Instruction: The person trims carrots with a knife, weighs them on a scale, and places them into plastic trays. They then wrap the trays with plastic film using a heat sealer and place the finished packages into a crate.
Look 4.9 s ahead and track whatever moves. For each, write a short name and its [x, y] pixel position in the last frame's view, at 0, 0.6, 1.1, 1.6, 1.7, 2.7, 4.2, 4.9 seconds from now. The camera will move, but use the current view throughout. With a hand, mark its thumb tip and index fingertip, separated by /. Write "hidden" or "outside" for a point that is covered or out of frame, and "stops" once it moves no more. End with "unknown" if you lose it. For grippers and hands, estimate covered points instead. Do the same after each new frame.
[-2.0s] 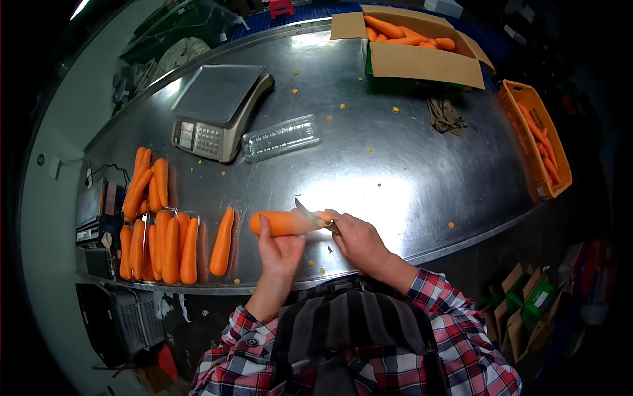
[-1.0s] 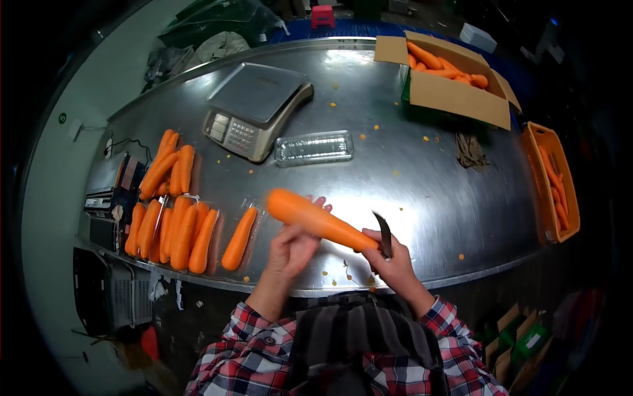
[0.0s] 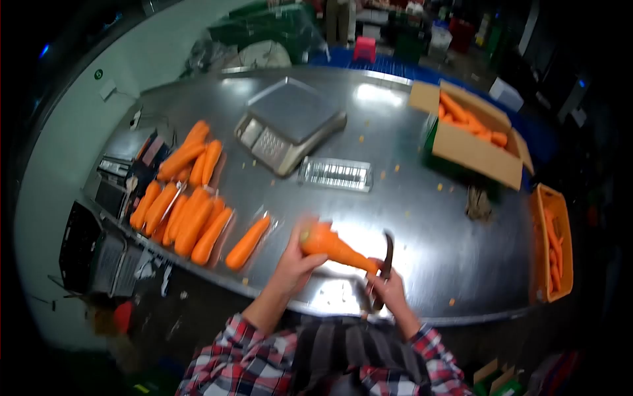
large carrot: [334, 247] [333, 243] [314, 184] [304, 113] [299, 113] [293, 121] [294, 232] [293, 235]
curved knife: [387, 260] [385, 263] [378, 253] [392, 275] [389, 272] [375, 265] [364, 275] [359, 276]
left hand: [327, 257]/[317, 219] [316, 240]/[309, 221] [324, 186]/[312, 163] [305, 122]/[297, 113] [296, 122]/[287, 120] [269, 200]/[265, 199] [270, 239]/[276, 227] [266, 239]/[263, 232]
right hand: [368, 276]/[370, 263] [368, 273]/[363, 268] [360, 263]/[352, 285] [368, 280]/[361, 283] [368, 271]/[362, 277] [359, 266]/[353, 266] [350, 274]/[342, 275] [344, 274]/[338, 274]

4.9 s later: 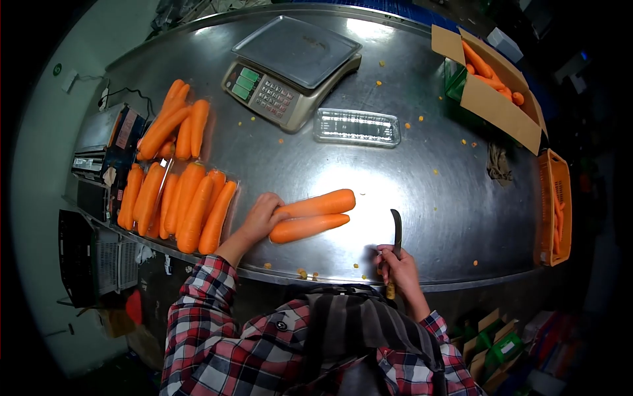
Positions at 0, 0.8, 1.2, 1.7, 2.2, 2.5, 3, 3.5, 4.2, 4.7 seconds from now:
curved knife: [397, 247] [399, 233] [376, 207] [363, 234] stops
left hand: [286, 215]/[281, 207] [293, 295]/[293, 289] [296, 369]/[298, 366] [233, 356]/[240, 355] [174, 337]/[181, 336] [153, 333]/[160, 334] [106, 270]/[111, 273] [86, 236]/[89, 237] [69, 207]/[77, 205] [76, 221]/[85, 224]
right hand: [386, 251]/[376, 250] [388, 254]/[392, 255] [379, 233]/[383, 218] [278, 323]/[287, 316] [170, 290]/[181, 297] [164, 271]/[174, 273] [140, 257]/[147, 260] [134, 253]/[144, 260] [136, 236]/[136, 239] [83, 213]/[85, 215]

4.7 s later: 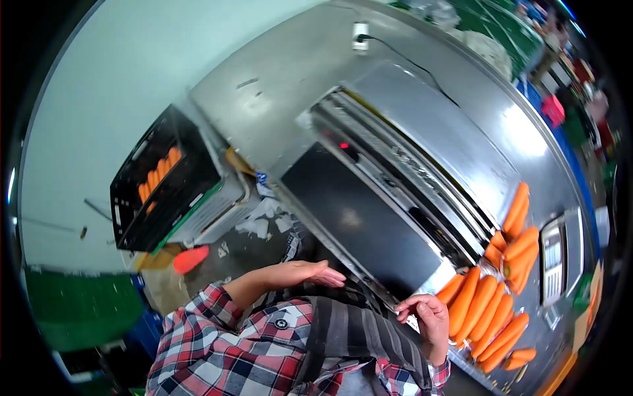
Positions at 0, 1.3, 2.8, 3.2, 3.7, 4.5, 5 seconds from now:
strip of blue labels: [279, 213] [241, 199] hidden hidden hidden hidden hidden
clear tray of two carrots: [490, 315] hidden [486, 324] [484, 329] [496, 346] [438, 124] [428, 127]
left hand: [329, 265]/[343, 278] [251, 210]/[256, 208] [509, 288]/[512, 289] [508, 294]/[513, 291] [523, 305]/[525, 297] [389, 89]/[401, 83] [383, 89]/[396, 81]
right hand: [420, 305]/[407, 300] [315, 261]/[313, 258] [465, 350]/[467, 349] [471, 362]/[472, 364] [486, 377]/[491, 374] [490, 142]/[492, 142] [466, 160]/[483, 145]

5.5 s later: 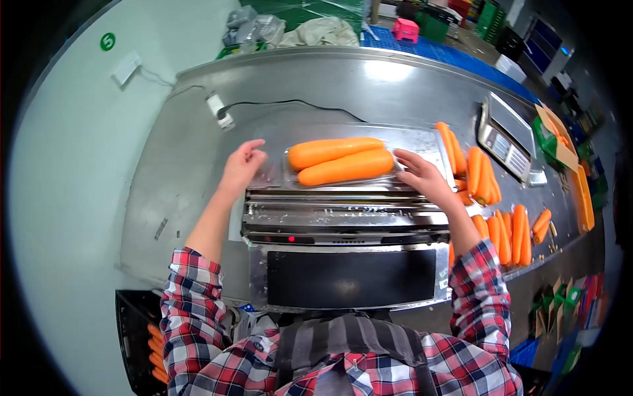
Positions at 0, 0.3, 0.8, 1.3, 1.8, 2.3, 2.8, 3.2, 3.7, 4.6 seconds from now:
clear tray of two carrots: [340, 161] [331, 160] [331, 160] [331, 160] [331, 160] [331, 160] [331, 160] [327, 161] stops
clear plastic wrap film: [341, 215] [341, 215] [341, 215] [341, 215] [330, 209] [330, 215] [339, 203] [330, 201] [330, 202] [326, 208]
left hand: [263, 156]/[263, 145] [258, 158]/[262, 153] [281, 163]/[280, 151] [252, 183]/[250, 175] [263, 205]/[249, 207] [243, 201]/[240, 207] [243, 187]/[238, 193] [261, 185]/[253, 178] [256, 203]/[259, 180] [267, 202]/[273, 196]
right hand: [401, 174]/[395, 152] [413, 164]/[411, 153] [425, 169]/[427, 159] [422, 194]/[426, 189] [397, 206]/[409, 210] [423, 215]/[423, 224] [441, 191]/[450, 189] [370, 173]/[374, 150] [387, 178]/[387, 165] [392, 196]/[393, 197]

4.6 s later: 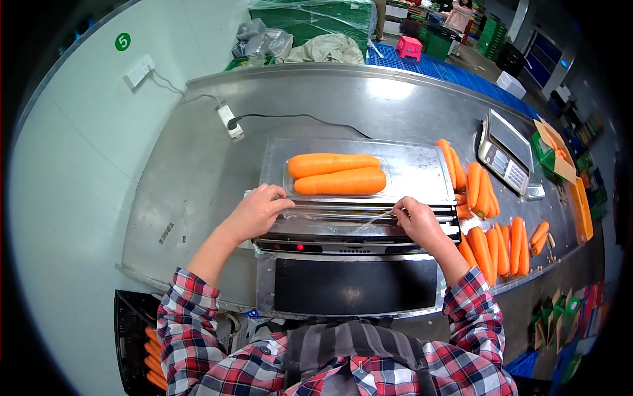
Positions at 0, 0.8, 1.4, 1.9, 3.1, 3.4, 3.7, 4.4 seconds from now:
clear tray of two carrots: [336, 174] [336, 174] [336, 174] [336, 174] [336, 180] [335, 181] [333, 179] [324, 280]
clear plastic wrap film: [338, 220] [334, 207] [337, 214] [337, 194] [335, 184] [333, 185] [332, 183] [323, 277]
left hand: [280, 213]/[286, 207] [280, 185]/[277, 185] [286, 212]/[290, 209] [262, 177]/[264, 169] [292, 155]/[296, 161] [295, 156]/[290, 156] [284, 159]/[281, 167] [262, 277]/[262, 277]
right hand: [399, 211]/[399, 211] [396, 196]/[396, 198] [386, 216]/[386, 215] [418, 201]/[420, 190] [383, 165]/[381, 167] [384, 167]/[385, 175] [389, 170]/[387, 176] [384, 269]/[389, 274]

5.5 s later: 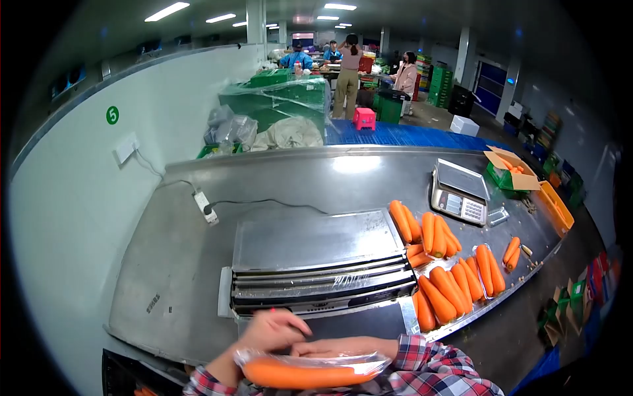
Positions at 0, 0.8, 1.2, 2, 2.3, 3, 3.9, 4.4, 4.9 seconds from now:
clear tray of two carrots: [312, 371] [220, 328] [172, 310] [176, 306] stops
clear tray of two carrots: [433, 235] [433, 235] [433, 235] [433, 235] [430, 238] [438, 226] [296, 253] [296, 247] [296, 246]
clear plastic wrap film: [312, 365] [220, 328] [172, 310] [176, 306] stops
left hand: [298, 337]/[304, 331] [176, 345]/[193, 338] [164, 296]/[169, 297] [421, 249]/[417, 252] [421, 248]/[421, 251] [425, 228]/[428, 234] [253, 243]/[252, 239] [274, 263]/[264, 241] [242, 285]/[233, 284]
right hand: [306, 363]/[292, 370] [296, 325]/[274, 318] [301, 367]/[291, 370] [447, 218]/[444, 217] [426, 207]/[424, 207] [436, 192]/[441, 201] [337, 235]/[340, 237] [329, 260]/[327, 225] [378, 273]/[387, 274]

